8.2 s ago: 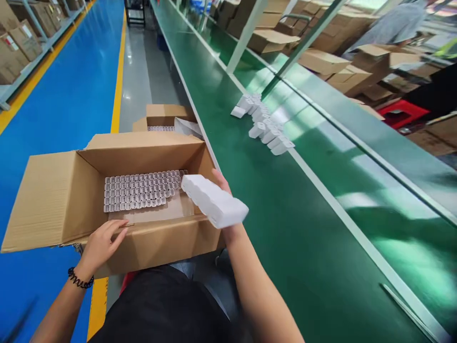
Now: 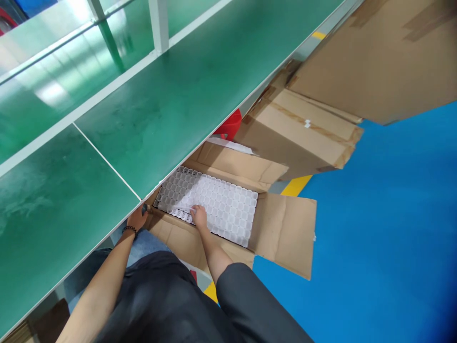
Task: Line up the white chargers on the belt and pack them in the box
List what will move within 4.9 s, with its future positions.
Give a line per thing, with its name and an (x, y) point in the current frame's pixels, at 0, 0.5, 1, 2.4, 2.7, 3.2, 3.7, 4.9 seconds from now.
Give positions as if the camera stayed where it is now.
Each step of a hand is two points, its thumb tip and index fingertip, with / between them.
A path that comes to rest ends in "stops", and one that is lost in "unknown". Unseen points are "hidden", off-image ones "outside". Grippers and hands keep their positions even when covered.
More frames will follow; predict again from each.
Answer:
translucent white foam sheet: (208, 203) (208, 222) (79, 296) (24, 290) (5, 291) outside outside outside
right hand: (190, 209)/(192, 205) (171, 237)/(170, 227) (52, 266)/(80, 252) outside outside outside outside (34, 337)/outside

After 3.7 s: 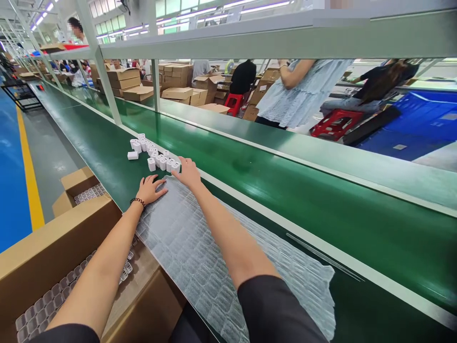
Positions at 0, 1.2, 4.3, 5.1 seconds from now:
translucent white foam sheet: (228, 259) outside hidden hidden
left hand: (166, 189)/(165, 181) (139, 231)/(136, 225) unknown
right hand: (173, 171)/(179, 158) outside outside outside

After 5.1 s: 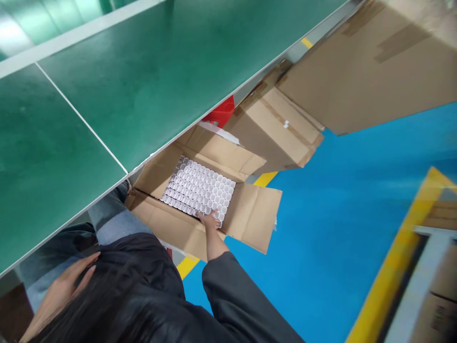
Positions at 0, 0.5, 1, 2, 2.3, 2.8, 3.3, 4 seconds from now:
row of white chargers: (191, 210) (139, 221) outside outside outside outside outside outside

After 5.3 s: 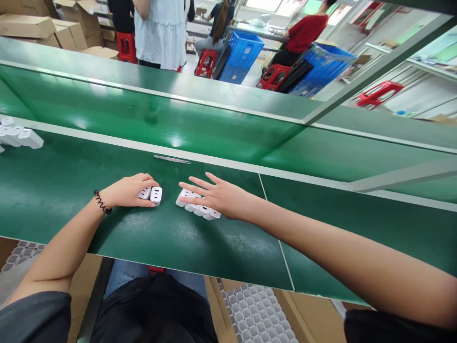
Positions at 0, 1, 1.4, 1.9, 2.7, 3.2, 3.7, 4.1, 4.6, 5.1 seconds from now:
row of white chargers: (196, 204) (199, 214) (201, 216) (197, 228) (185, 213) stops
white USB charger: (156, 195) (167, 216) (181, 232) (178, 223) (174, 210) (163, 212) stops
white USB charger: (144, 193) hidden hidden hidden (164, 213) (151, 213) (149, 212) (151, 216) stops
left hand: (155, 204)/(157, 189) (167, 227)/(170, 213) (185, 240)/(185, 223) (188, 254)/(189, 220) (171, 223)/(176, 198) (158, 226)/(171, 196) (156, 220)/(164, 197) (154, 233)/(169, 199) (160, 223)/(169, 198) (163, 224)/(174, 197)
right hand: (216, 202)/(180, 200) (206, 237)/(195, 195) (208, 222)/(198, 199) (198, 239)/(197, 213) (193, 228)/(186, 200) (195, 223)/(189, 203) (195, 222)/(188, 203) (195, 222)/(188, 203) (198, 226)/(192, 199) (195, 227)/(188, 201)

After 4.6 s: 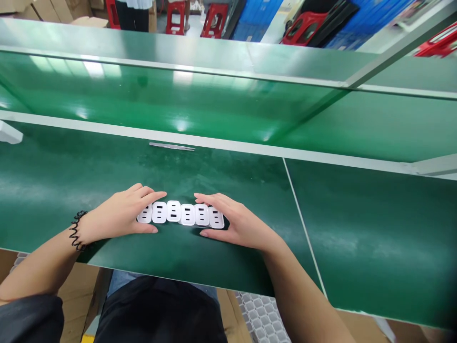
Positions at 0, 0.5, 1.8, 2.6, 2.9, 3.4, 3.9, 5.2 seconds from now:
white USB charger: (159, 212) (159, 212) (161, 213) (148, 221) (149, 224) (149, 226) (143, 224) hidden
white USB charger: (144, 213) (146, 216) (148, 216) (148, 210) (148, 208) (148, 208) (153, 211) (148, 216)
left hand: (155, 227)/(166, 195) (160, 228)/(172, 194) (160, 227)/(167, 204) (141, 223)/(161, 218) (158, 239)/(162, 196) (145, 231)/(167, 193) (132, 223)/(171, 199) (148, 220)/(160, 190)
right hand: (202, 230)/(193, 197) (198, 232)/(189, 200) (194, 229)/(184, 210) (197, 221)/(195, 197) (195, 227)/(194, 201) (194, 227)/(189, 203) (193, 230)/(187, 206) (167, 221)/(154, 201)

